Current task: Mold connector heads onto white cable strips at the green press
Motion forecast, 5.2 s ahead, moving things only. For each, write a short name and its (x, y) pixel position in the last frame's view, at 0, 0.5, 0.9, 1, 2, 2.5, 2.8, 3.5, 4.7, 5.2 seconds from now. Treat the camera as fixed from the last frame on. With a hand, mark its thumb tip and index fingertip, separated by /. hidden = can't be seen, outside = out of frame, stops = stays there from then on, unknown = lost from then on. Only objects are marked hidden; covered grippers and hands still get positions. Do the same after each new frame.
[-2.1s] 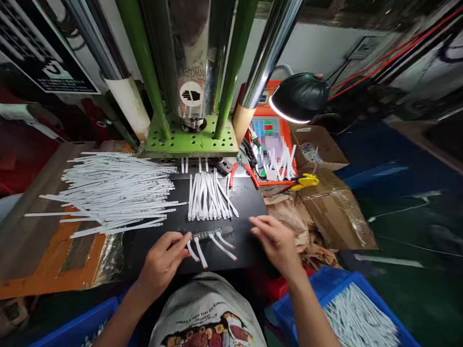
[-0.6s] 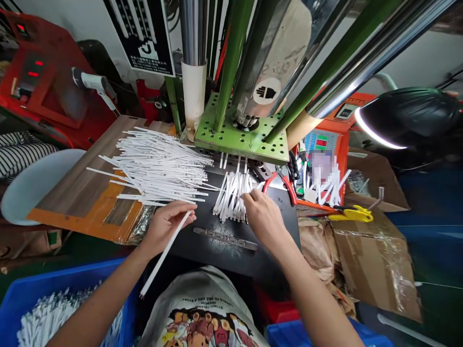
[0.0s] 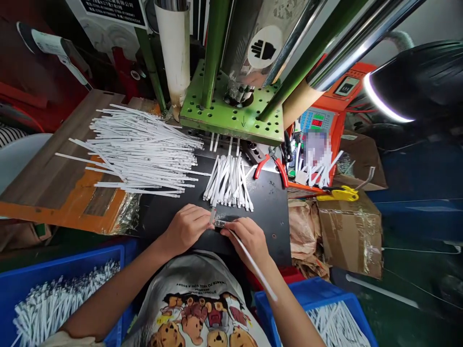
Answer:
slotted metal jig bar: hidden hidden hidden hidden hidden hidden hidden (229, 154) (219, 209) (219, 209)
long white cable strip: (253, 262) (238, 267) (223, 263) (223, 263) (225, 258) (220, 260) (222, 248) (222, 248) hidden (226, 140)
short white cable strip: (213, 214) (216, 242) (213, 237) (213, 237) (210, 232) (206, 244) (206, 239) (206, 239) hidden (218, 140)
white cable strip: hidden hidden hidden hidden (197, 237) (200, 242) (198, 239) (198, 239) hidden (211, 137)
white cable strip: hidden hidden hidden hidden (245, 238) (238, 242) (238, 244) (238, 244) hidden (238, 144)
pair of molded white cables: hidden hidden hidden hidden hidden hidden hidden (219, 160) (213, 188) (213, 188)
pair of molded white cables: hidden hidden hidden hidden hidden hidden hidden (237, 164) (241, 192) (241, 192)
left hand: (212, 224)/(212, 225) (209, 224)/(212, 226) (177, 200)/(181, 199) (172, 195)/(172, 198) (200, 220)/(206, 221) (192, 227)/(205, 225) (203, 131)/(209, 123) (195, 167)/(203, 168) unknown
right hand: (224, 229)/(225, 230) (223, 224)/(226, 235) (230, 213)/(223, 216) (222, 189)/(220, 196) (235, 229)/(229, 227) (237, 232)/(224, 227) (249, 123)/(250, 118) (255, 167)/(249, 162) unknown

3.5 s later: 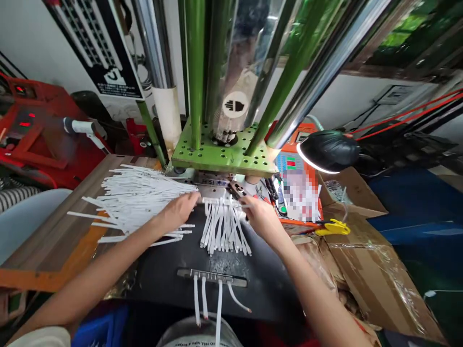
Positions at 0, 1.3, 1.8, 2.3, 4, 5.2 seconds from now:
slotted metal jig bar: (220, 201) (216, 259) (216, 259) (216, 259) (216, 259) hidden
long white cable strip: (218, 312) hidden (217, 188) (218, 187) (219, 193) (219, 193)
short white cable strip: (204, 298) hidden (210, 188) (210, 186) (211, 191) (211, 191)
white cable strip: (196, 300) hidden (204, 186) (203, 187) stops
white cable strip: (237, 300) hidden (228, 190) stops
pair of molded white cables: (211, 208) (206, 238) (206, 238) (206, 238) (206, 238) hidden
pair of molded white cables: (228, 210) (233, 239) stops
white plastic runner: hidden hidden hidden hidden (213, 256) (317, 270)

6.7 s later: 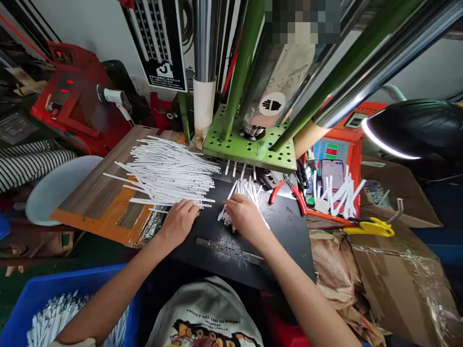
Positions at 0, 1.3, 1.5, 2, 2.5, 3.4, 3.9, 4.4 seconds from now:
white cable strip: hidden (225, 278) (228, 275) (225, 273) (225, 273) (224, 274) (225, 256) (225, 256)
white cable strip: hidden (265, 272) (247, 288) (250, 277) (250, 277) (249, 275) (248, 263) (248, 263)
white cable strip: hidden hidden hidden hidden (144, 257) (212, 256) (211, 251) (211, 251)
white cable strip: hidden hidden hidden hidden (208, 207) (266, 271) (264, 266) (264, 266)
left hand: (197, 213)/(196, 216) (223, 252)/(225, 254) (223, 252)/(225, 254) (191, 202)/(192, 203) (188, 210)/(189, 202) (211, 248)/(223, 249) (238, 143)/(236, 135) (225, 167)/(230, 163)
right hand: (229, 205)/(227, 207) (239, 258)/(236, 259) (239, 258)/(235, 262) (208, 204)/(205, 205) (224, 214)/(222, 216) (254, 255)/(246, 256) unknown

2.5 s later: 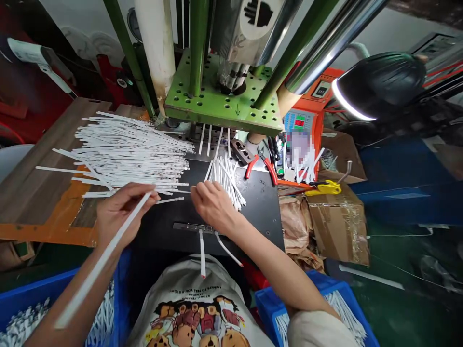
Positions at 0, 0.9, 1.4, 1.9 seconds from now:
slotted metal jig bar: (199, 227) (211, 230) stops
white cable strip: (203, 254) (202, 253) (203, 237) (203, 237)
white cable strip: (226, 251) (226, 250) (225, 239) (225, 239)
white cable strip: (105, 258) (190, 238) (189, 233) (189, 233)
white cable strip: (177, 191) (240, 245) (239, 240) (239, 240)
left hand: (154, 197)/(154, 188) (188, 231)/(200, 230) (210, 116)/(208, 108) (198, 144)/(202, 140)
right hand: (200, 195)/(198, 197) (231, 230)/(224, 232) unknown

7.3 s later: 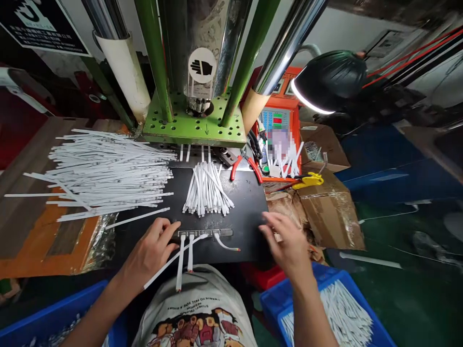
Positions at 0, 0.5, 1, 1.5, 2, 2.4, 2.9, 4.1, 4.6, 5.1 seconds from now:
slotted metal jig bar: (203, 233) (208, 230) (208, 230) (208, 230) (202, 232) (201, 233) (189, 236) (195, 239) stops
short white cable strip: hidden hidden hidden hidden (179, 246) (201, 252) (197, 255) (183, 262) (183, 250) (183, 250)
long white cable strip: hidden hidden hidden hidden (219, 239) (220, 263) (220, 259) (205, 272) (207, 248) (207, 248)
long white cable strip: hidden hidden hidden hidden hidden hidden hidden (159, 280) (169, 250) (169, 250)
white cable strip: hidden hidden hidden hidden hidden hidden hidden (210, 264) (217, 249) (217, 249)
pair of molded white cables: (184, 258) (189, 196) hidden hidden hidden hidden hidden hidden hidden hidden
pair of molded white cables: (213, 243) (234, 188) hidden hidden hidden hidden hidden hidden hidden hidden
left hand: (174, 240)/(180, 224) (198, 206)/(192, 219) (163, 206)/(168, 206) (133, 212)/(144, 210) (187, 237)/(190, 236) (189, 241)/(193, 239) (150, 202)/(151, 206) (175, 245)/(183, 244) (184, 126)/(182, 119) (170, 163)/(178, 159)
right hand: (266, 226)/(263, 214) (230, 203)/(227, 203) (210, 186)/(208, 184) (175, 203)/(174, 204) (208, 237)/(202, 235) (209, 240)/(200, 238) (163, 194)/(160, 193) (214, 240)/(212, 246) unknown

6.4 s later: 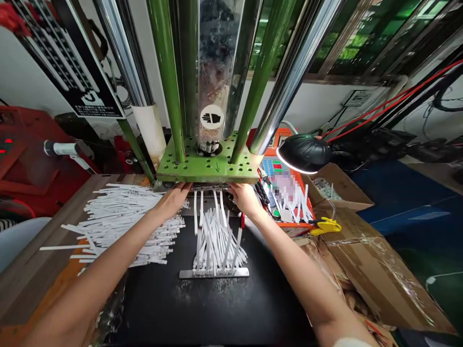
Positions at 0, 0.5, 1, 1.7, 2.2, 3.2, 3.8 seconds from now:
slotted metal jig bar: (214, 273) (214, 273) (214, 273) (214, 273) (214, 273) (211, 298) (218, 291)
short white cable strip: (202, 208) (200, 202) (199, 197) (200, 202) stops
long white cable strip: (216, 207) (213, 201) (210, 196) (211, 202) stops
long white cable strip: (195, 212) (194, 205) stops
white cable strip: (223, 208) (219, 202) (216, 197) (217, 202) stops
set of four molded white cables: (216, 253) (216, 253) (216, 253) (216, 253) (216, 253) (216, 321) (225, 329)
white plastic runner: hidden hidden hidden hidden (211, 271) (211, 297) (318, 278)

